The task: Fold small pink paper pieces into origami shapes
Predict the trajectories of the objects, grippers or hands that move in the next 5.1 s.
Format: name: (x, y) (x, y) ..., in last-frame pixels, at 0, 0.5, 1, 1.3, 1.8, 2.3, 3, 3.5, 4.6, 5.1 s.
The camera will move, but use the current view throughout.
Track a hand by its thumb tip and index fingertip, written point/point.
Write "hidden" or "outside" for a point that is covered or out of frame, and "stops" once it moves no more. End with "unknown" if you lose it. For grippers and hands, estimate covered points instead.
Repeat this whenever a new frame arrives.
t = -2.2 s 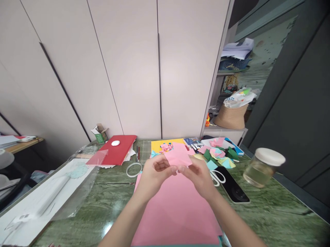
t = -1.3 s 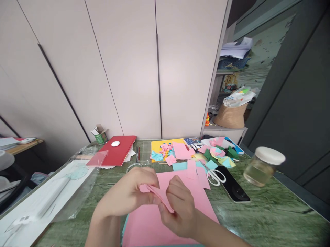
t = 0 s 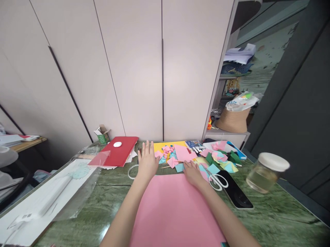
small rectangular pink paper sheet: (185, 154) (174, 144) (160, 152) (166, 159) (174, 170) (177, 171) (186, 166) (174, 195) (172, 186) (171, 185)
left hand: (158, 155)/(153, 142) (163, 149)/(167, 147) (154, 149)/(164, 145) (161, 158)/(170, 158) (169, 171)/(175, 170) (172, 175)/(172, 174) (168, 165)/(173, 153) (163, 208)/(168, 197) (170, 219)/(171, 198) (166, 227)/(176, 218)
right hand: (184, 170)/(184, 164) (184, 162)/(179, 153) (179, 180)/(169, 181) (198, 166)/(189, 160) (202, 167)/(193, 165) (199, 161)/(198, 146) (209, 169)/(204, 166) (197, 214)/(192, 217) (179, 197)/(178, 196) (178, 196)/(177, 193)

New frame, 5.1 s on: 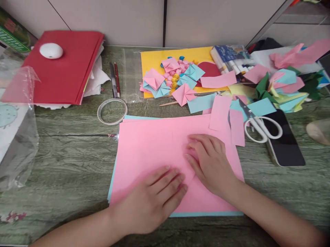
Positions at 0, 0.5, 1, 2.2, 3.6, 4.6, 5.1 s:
small rectangular pink paper sheet: (188, 161) (186, 159) (186, 159) (189, 152) stops
left hand: (170, 201)/(187, 188) (172, 196)/(182, 180) (172, 195)/(179, 179) (177, 190)/(184, 170) (170, 208)/(179, 189) (174, 200)/(177, 183) (182, 185)/(180, 147)
right hand: (189, 154)/(187, 148) (187, 157)/(186, 145) (186, 155)/(186, 143) (184, 165)/(178, 142) (192, 186)/(178, 166) (190, 186)/(177, 163) (190, 187)/(176, 163)

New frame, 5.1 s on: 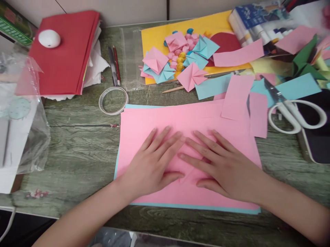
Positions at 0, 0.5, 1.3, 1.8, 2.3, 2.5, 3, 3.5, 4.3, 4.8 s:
left hand: (185, 178)/(184, 138) (186, 177)/(185, 140) (187, 178)/(181, 131) (187, 177)/(180, 132) (187, 177)/(181, 143) (187, 177)/(183, 142) (188, 183)/(183, 141) (187, 188)/(182, 140) (188, 185)/(183, 141) (185, 178)/(182, 143)

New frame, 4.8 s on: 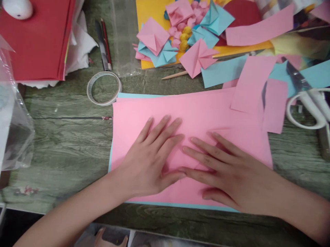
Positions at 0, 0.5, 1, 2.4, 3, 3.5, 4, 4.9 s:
left hand: (186, 177)/(184, 139) (169, 157)/(181, 128) (166, 159)/(181, 142) unknown

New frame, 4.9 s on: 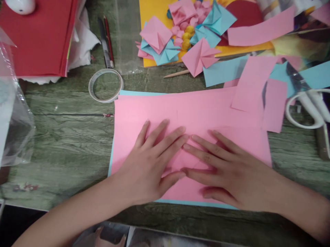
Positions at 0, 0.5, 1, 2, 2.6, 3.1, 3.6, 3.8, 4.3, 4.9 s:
left hand: (184, 176)/(188, 138) (181, 167)/(186, 133) (169, 163)/(183, 131) (165, 163)/(184, 138) (166, 164)/(188, 139) unknown

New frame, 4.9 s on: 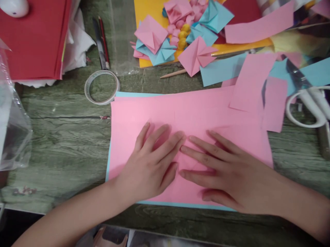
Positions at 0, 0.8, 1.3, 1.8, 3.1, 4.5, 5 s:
left hand: (175, 164)/(185, 140) (178, 167)/(184, 140) (178, 167)/(181, 132) (178, 166)/(181, 132) (180, 166)/(182, 137) (181, 167)/(185, 143) (183, 175)/(185, 143)

